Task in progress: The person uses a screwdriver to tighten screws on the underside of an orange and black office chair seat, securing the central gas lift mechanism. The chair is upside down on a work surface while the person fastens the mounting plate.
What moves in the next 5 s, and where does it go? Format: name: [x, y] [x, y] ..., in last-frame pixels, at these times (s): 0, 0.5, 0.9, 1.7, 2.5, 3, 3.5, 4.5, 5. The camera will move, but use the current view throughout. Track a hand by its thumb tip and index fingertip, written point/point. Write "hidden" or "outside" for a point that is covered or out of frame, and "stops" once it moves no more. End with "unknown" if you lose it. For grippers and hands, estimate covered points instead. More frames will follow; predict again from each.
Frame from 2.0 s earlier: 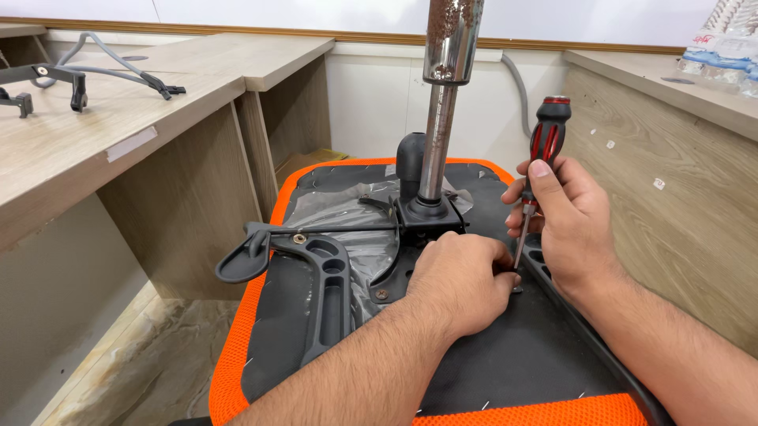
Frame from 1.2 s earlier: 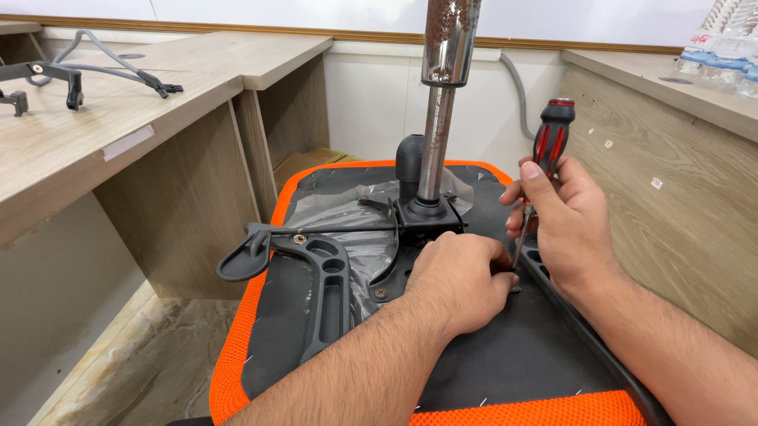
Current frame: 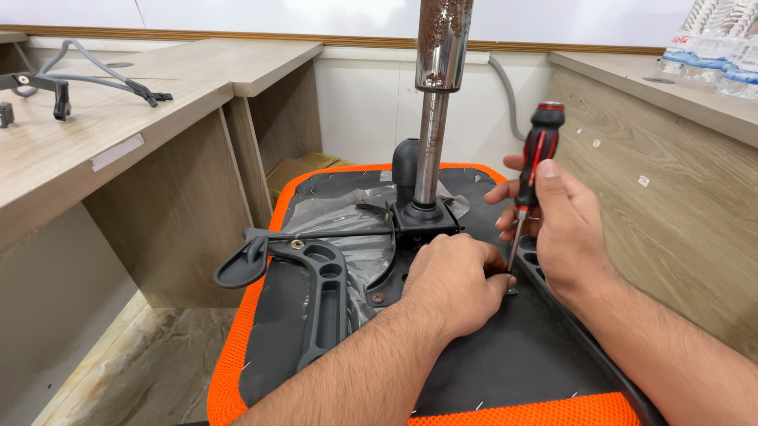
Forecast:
right hand: [544, 165]/[511, 166] [518, 173]/[504, 179] [535, 168]/[506, 172] [525, 171]/[503, 178] [527, 171]/[502, 180] [516, 173]/[510, 181] [512, 179]/[518, 173] [500, 184]/[508, 183] [514, 175]/[508, 184]

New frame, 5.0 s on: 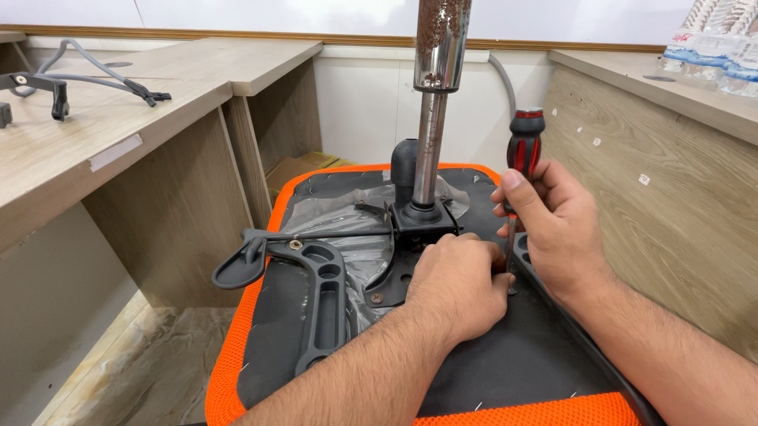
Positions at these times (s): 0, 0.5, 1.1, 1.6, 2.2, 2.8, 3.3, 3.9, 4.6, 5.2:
red and black screwdriver: [521, 173] [527, 173] [527, 172] [530, 172] [538, 174] [524, 174] [528, 174] [516, 176] stops
right hand: [511, 175]/[506, 184] [505, 180]/[505, 185] [520, 175]/[501, 179] [518, 171]/[509, 181] [531, 173]/[507, 175] [521, 173]/[506, 180] [511, 175]/[513, 176] [527, 167]/[503, 179] [511, 184]/[502, 177] [511, 177]/[504, 182]

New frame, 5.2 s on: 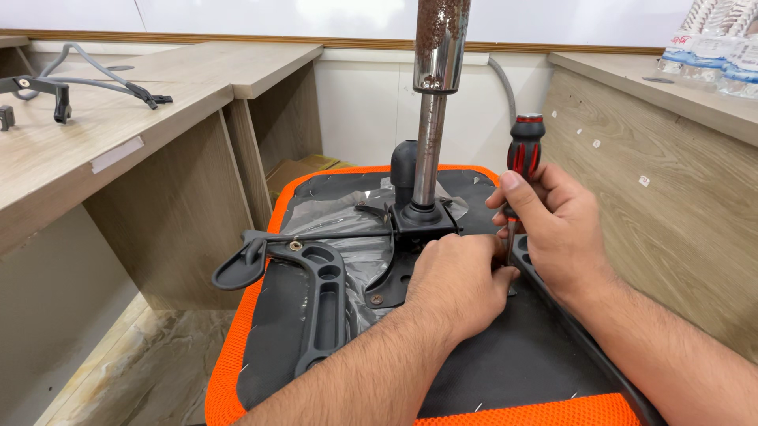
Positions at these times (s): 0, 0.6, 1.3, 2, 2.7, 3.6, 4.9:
left hand: [511, 277]/[504, 273] [509, 279]/[500, 271] [507, 293]/[498, 269] stops
right hand: [512, 178]/[504, 184] [519, 174]/[504, 177] [516, 176]/[510, 184] [529, 169]/[510, 176] [525, 168]/[514, 170] [522, 167]/[506, 173] [515, 173]/[518, 170]

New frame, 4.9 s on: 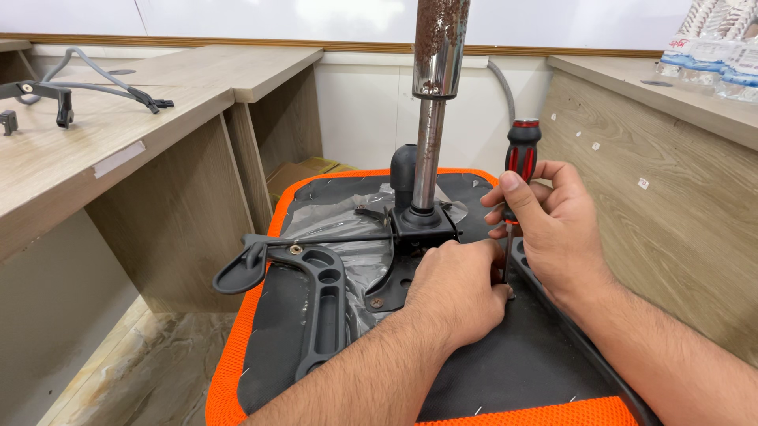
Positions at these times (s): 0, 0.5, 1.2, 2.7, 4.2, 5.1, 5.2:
red and black screwdriver: [519, 180] [526, 179] [519, 179] [522, 179] [519, 179] [541, 180] [542, 180]
left hand: [505, 295]/[500, 277] [506, 296]/[502, 277] [504, 290]/[497, 272] [507, 284]/[499, 269] [512, 280]/[507, 264] [507, 290]/[504, 272] [506, 292]/[501, 274]
right hand: [514, 177]/[517, 174] [515, 176]/[518, 174] [535, 166]/[509, 182] [491, 194]/[509, 180] [492, 191]/[504, 180] [530, 166]/[512, 171] [528, 166]/[516, 165]

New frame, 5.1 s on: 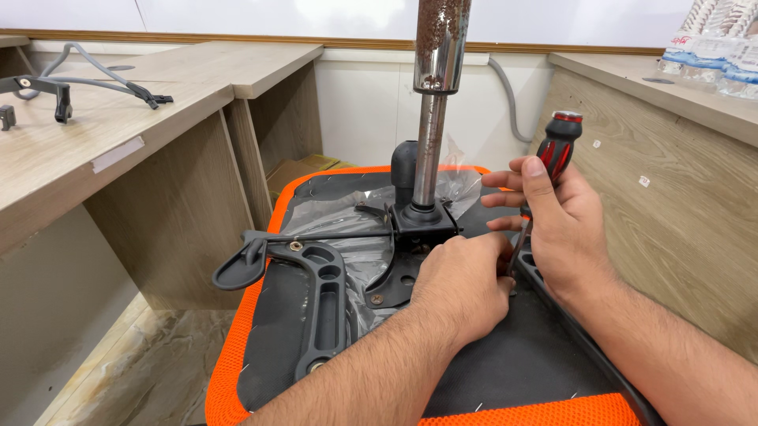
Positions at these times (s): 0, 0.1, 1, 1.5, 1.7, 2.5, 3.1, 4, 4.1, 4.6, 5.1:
red and black screwdriver: [544, 175] [545, 175] [529, 174] [529, 173] [527, 174] [527, 172] [525, 173] [535, 173] [535, 173] [529, 171] [528, 171]
left hand: [509, 287]/[505, 269] [508, 289]/[503, 271] [510, 292]/[501, 269] [509, 294]/[502, 268] [510, 293]/[501, 269] [507, 261]/[510, 256] [511, 273]/[502, 261] [514, 262]/[512, 255] [514, 262]/[508, 253] [513, 263]/[508, 252] [511, 268]/[502, 261]
right hand: [533, 162]/[514, 166] [531, 161]/[518, 161] [533, 162]/[514, 165] [533, 163]/[524, 162] [526, 166]/[528, 159] [518, 169]/[511, 171] [495, 188]/[505, 177] stops

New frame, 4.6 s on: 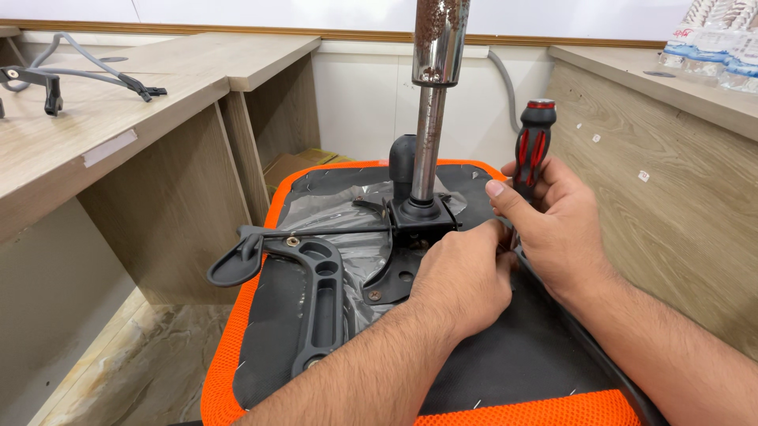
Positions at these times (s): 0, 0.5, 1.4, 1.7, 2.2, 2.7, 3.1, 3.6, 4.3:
red and black screwdriver: [528, 167] [527, 167] [528, 168] [533, 167] [550, 164] [548, 170] [528, 181] stops
left hand: [511, 259]/[506, 249] [510, 265]/[501, 258] [512, 266]/[507, 253] [511, 268]/[499, 259] [510, 292]/[500, 271] [507, 289]/[502, 276] [508, 285]/[500, 276] [508, 289]/[497, 280] [508, 285]/[502, 273]
right hand: [495, 188]/[505, 174] [495, 188]/[505, 174] [498, 180]/[504, 171] [503, 175]/[508, 168] [552, 153]/[540, 147] [547, 157]/[535, 155] [525, 166]/[513, 167] [530, 163]/[512, 173] [534, 161]/[522, 164]

